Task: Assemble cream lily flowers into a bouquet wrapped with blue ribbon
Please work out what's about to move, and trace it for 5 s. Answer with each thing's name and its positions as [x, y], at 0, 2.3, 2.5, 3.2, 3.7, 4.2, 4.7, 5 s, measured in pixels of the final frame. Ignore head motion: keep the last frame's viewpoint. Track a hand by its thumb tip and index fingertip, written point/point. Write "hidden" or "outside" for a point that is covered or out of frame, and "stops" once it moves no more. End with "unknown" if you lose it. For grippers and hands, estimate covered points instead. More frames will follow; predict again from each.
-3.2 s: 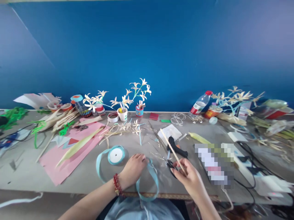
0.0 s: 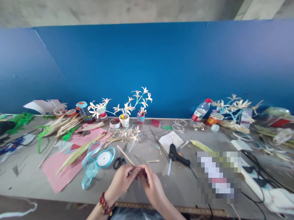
wooden stick: [129, 159] [122, 157] [114, 160] stops
thin wire stem: hidden hidden hidden hidden hidden [158, 124] [114, 149] [109, 145]
left hand: [139, 168]/[139, 178] [124, 171]/[130, 168] [123, 170]/[129, 168] [125, 170]/[130, 170] [127, 171]/[132, 171] [135, 163]/[139, 159] [118, 159]/[120, 160] [109, 161]/[111, 159]

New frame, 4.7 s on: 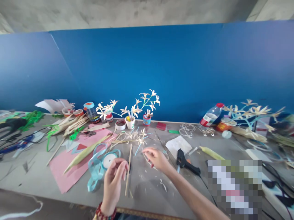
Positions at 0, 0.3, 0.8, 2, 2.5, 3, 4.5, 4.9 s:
thin wire stem: [121, 153] [116, 148] [122, 149] [128, 157] [121, 155] [143, 173] [156, 167] [157, 168]
cream lily with blue stem: [140, 142] [140, 143] [154, 143] [148, 146] stops
cream lily with blue stem: hidden hidden hidden [131, 134] [130, 132] [154, 140] [165, 150] [167, 150]
left hand: [125, 163]/[127, 165] [116, 165]/[118, 162] [122, 163]/[123, 162] [127, 169]/[128, 170] [120, 167]/[123, 169] [143, 168]/[144, 171] [159, 160]/[159, 165] [157, 162]/[159, 167]
right hand: [145, 154]/[143, 155] [138, 152]/[136, 149] [152, 147]/[154, 148] [129, 134]/[129, 130] [128, 134]/[126, 133] [152, 147]/[153, 148] [161, 156]/[164, 152] [161, 155]/[161, 158]

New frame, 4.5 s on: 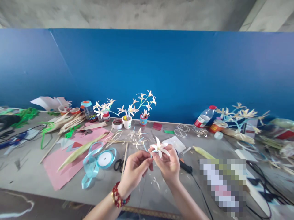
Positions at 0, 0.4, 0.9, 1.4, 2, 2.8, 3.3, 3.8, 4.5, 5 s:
cream lily with blue stem: [158, 148] [161, 148] [158, 146] [157, 147] [158, 149] [162, 150] [167, 154] [171, 157] [170, 160] [167, 161]
left hand: [152, 157]/[152, 162] [150, 158]/[153, 164] [150, 160]/[150, 168] [153, 160]/[154, 168] [152, 161]/[152, 169] [152, 161]/[153, 168] [153, 164]/[156, 164] [152, 163]/[156, 163] [150, 167]/[155, 165] [146, 162]/[151, 160]
right hand: [154, 153]/[157, 150] [154, 152]/[155, 155] [153, 152]/[156, 159] [154, 152]/[157, 159] [153, 155]/[152, 156] [155, 156]/[155, 159] [158, 157]/[156, 160] [161, 159]/[157, 163] [162, 165]/[157, 165] [163, 166]/[160, 164]

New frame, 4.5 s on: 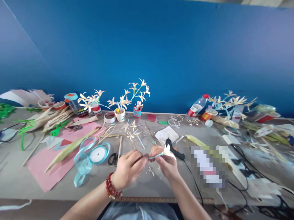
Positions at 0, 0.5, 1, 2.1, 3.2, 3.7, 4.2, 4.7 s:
cream lily with blue stem: [165, 152] [162, 153] [156, 146] [161, 146] [165, 149] stops
black hot glue gun: [174, 150] [174, 150] [171, 149] hidden [172, 164] [173, 163] [175, 163] [176, 165]
left hand: [145, 161]/[150, 158] [140, 156]/[145, 153] [138, 149]/[141, 149] [141, 147]/[145, 147] [147, 149]/[150, 151] stops
right hand: [157, 157]/[152, 157] [158, 157]/[155, 155] [176, 155]/[171, 146] unknown

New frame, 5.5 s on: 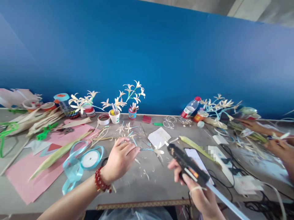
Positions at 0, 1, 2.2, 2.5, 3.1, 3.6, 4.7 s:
cream lily with blue stem: [157, 151] [164, 154] [164, 151] stops
left hand: [136, 150]/[140, 151] [139, 157]/[145, 156] [142, 161]/[149, 160] stops

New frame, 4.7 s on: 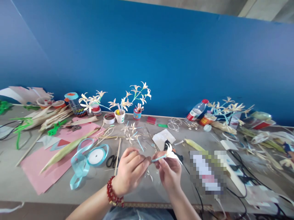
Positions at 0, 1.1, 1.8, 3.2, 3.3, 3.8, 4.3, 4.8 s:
cream lily with blue stem: [168, 153] [168, 154] [166, 153] [160, 151] stops
left hand: [146, 162]/[153, 160] [145, 163]/[152, 160] [146, 163]/[152, 161] [139, 163]/[146, 162] stops
right hand: [160, 158]/[159, 160] [159, 159]/[159, 161] [159, 159]/[159, 161] [151, 158]/[152, 159] stops

